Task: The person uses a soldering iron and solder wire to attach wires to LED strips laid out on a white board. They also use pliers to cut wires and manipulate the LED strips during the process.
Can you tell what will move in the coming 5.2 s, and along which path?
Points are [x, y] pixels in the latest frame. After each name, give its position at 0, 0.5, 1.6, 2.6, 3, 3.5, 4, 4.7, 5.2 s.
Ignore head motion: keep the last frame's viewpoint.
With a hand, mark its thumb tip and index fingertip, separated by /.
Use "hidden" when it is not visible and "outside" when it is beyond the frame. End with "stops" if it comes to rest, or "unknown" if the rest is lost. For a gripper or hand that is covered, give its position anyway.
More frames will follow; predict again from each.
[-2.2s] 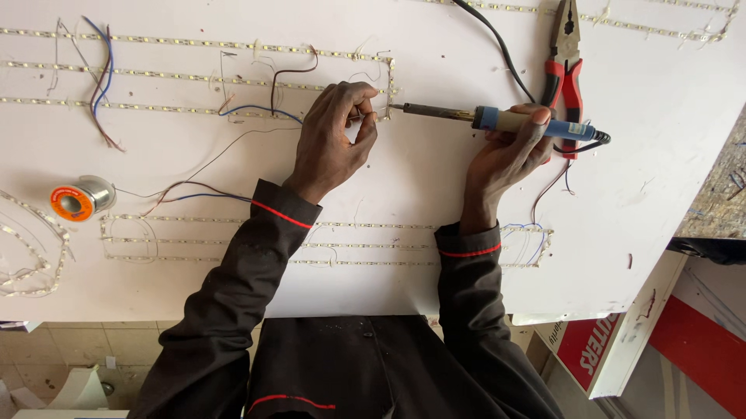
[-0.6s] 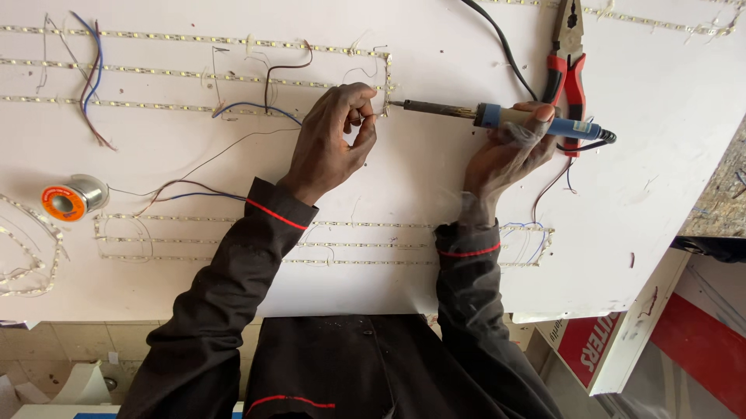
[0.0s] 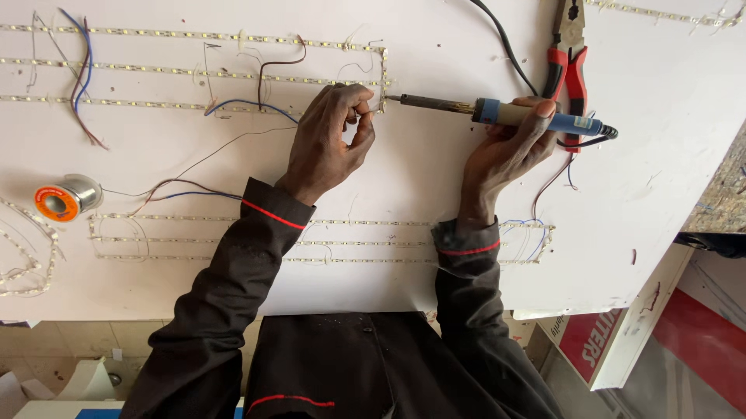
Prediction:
blue soldering iron: [498, 112] [498, 114] [509, 107] [514, 98] [516, 103] [513, 105] [511, 98] [504, 99] [510, 79]
thin silver solder wire: [242, 135] [244, 138] [234, 138] [14, 138] [71, 155] stops
short dark brown wire: [269, 63] [269, 63] [269, 63] [269, 63] [273, 59] [248, 45] [310, 92] [378, 144] [374, 143]
left hand: [364, 113]/[373, 96] [365, 114]/[378, 98] [361, 127]/[375, 122] [116, 128]/[106, 107] [219, 99]/[253, 99] [238, 96]/[254, 106] [286, 110]/[291, 105] [375, 112]/[373, 112] [379, 111]/[385, 110]
right hand: [551, 108]/[520, 109] [552, 109]/[522, 110] [570, 111]/[537, 108] [567, 107]/[533, 117] [579, 114]/[535, 112] [583, 116]/[539, 105] [575, 113]/[544, 96] [572, 93]/[539, 87] [573, 67]/[541, 63]

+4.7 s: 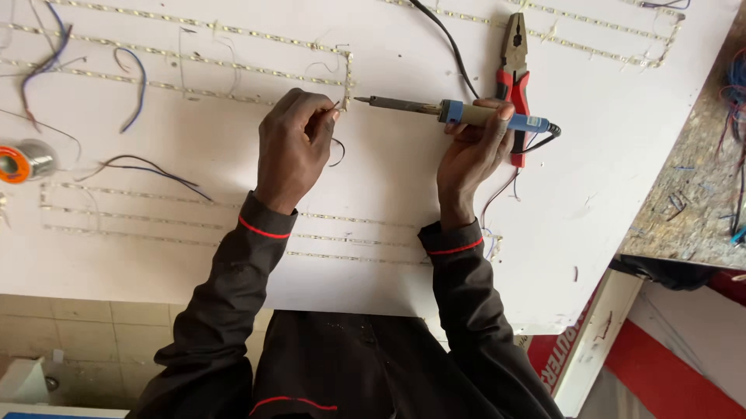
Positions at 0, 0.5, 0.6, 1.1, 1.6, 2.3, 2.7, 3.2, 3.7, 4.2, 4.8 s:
blue soldering iron: [455, 112] [459, 94] [458, 93] [453, 96] [452, 95] [449, 97] stops
left hand: [335, 109]/[332, 109] [339, 109]/[343, 109] [339, 109]/[343, 109] [335, 115]/[344, 116] [334, 115]/[343, 116] [334, 117]/[343, 121] stops
right hand: [511, 111]/[485, 104] [510, 87]/[486, 82] [509, 87]/[486, 82] [501, 87]/[469, 92] [497, 88]/[464, 91] stops

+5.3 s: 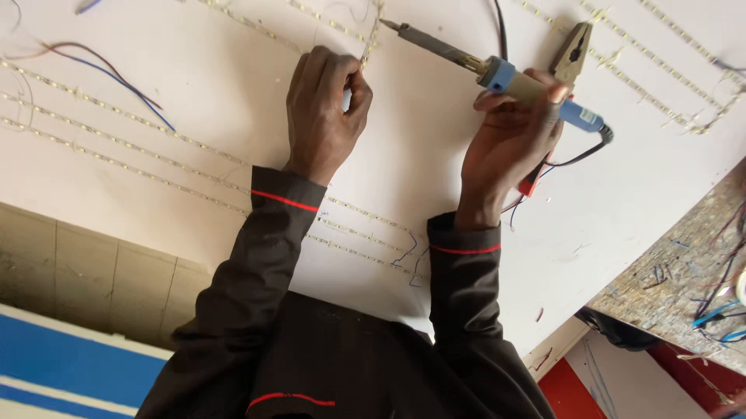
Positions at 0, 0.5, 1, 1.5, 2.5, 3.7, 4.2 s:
blue soldering iron: [499, 76] [549, 30] [492, 95] [484, 93] [488, 93] [487, 83] [488, 85]
left hand: [343, 82]/[353, 86] [350, 77]/[355, 79] [354, 75]/[360, 72] [357, 75]/[362, 74] [355, 73]/[361, 78] [349, 86]/[356, 89] [349, 85]/[354, 89]
right hand: [565, 95]/[527, 83] [603, 63]/[586, 42] [552, 93]/[533, 93] [535, 89]/[516, 90] [539, 89]/[530, 93] [542, 81]/[512, 93] [541, 84]/[508, 92]

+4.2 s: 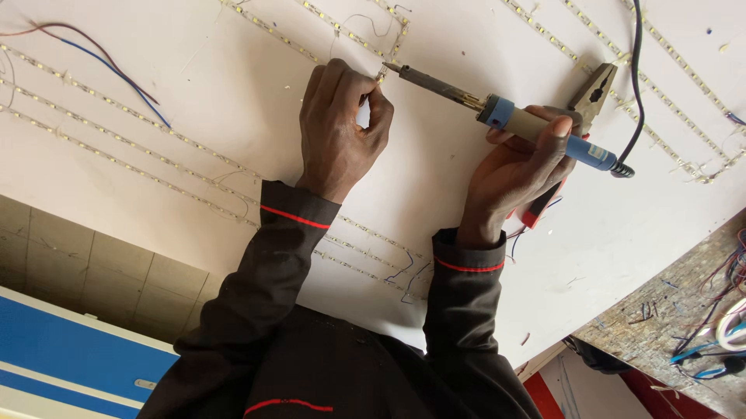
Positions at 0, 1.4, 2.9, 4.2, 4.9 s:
blue soldering iron: [507, 116] [507, 120] [515, 111] [550, 94] [545, 92]
short blue wire: hidden hidden hidden outside [55, 185]
left hand: [362, 97]/[367, 104] [362, 94]/[367, 102] [364, 90]/[365, 103] [149, 7]/outside [165, 67]/[163, 65]
right hand: [564, 124]/[527, 125] [568, 129]/[528, 128] [582, 129]/[540, 119] [610, 123]/[566, 115] [602, 121]/[566, 104]

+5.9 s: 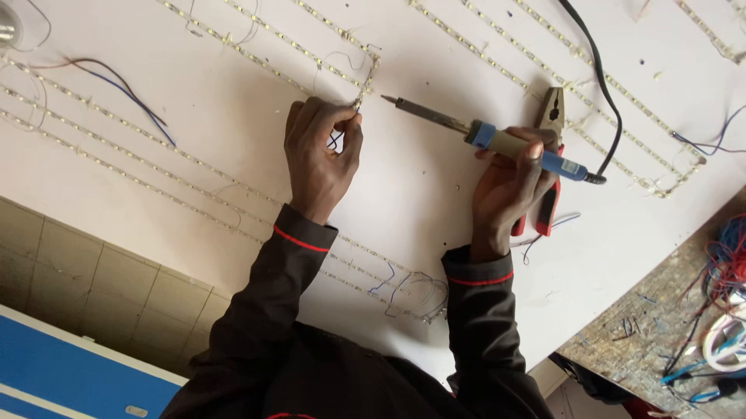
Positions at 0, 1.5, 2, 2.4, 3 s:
blue soldering iron: [490, 137] [472, 146] [471, 145] [472, 146] [482, 143]
short blue wire: [337, 139] [347, 127] [350, 126] stops
right hand: [537, 148]/[519, 138] [509, 154]/[502, 149] [508, 153]/[503, 148] [510, 154]/[504, 148] [526, 154]/[516, 146]

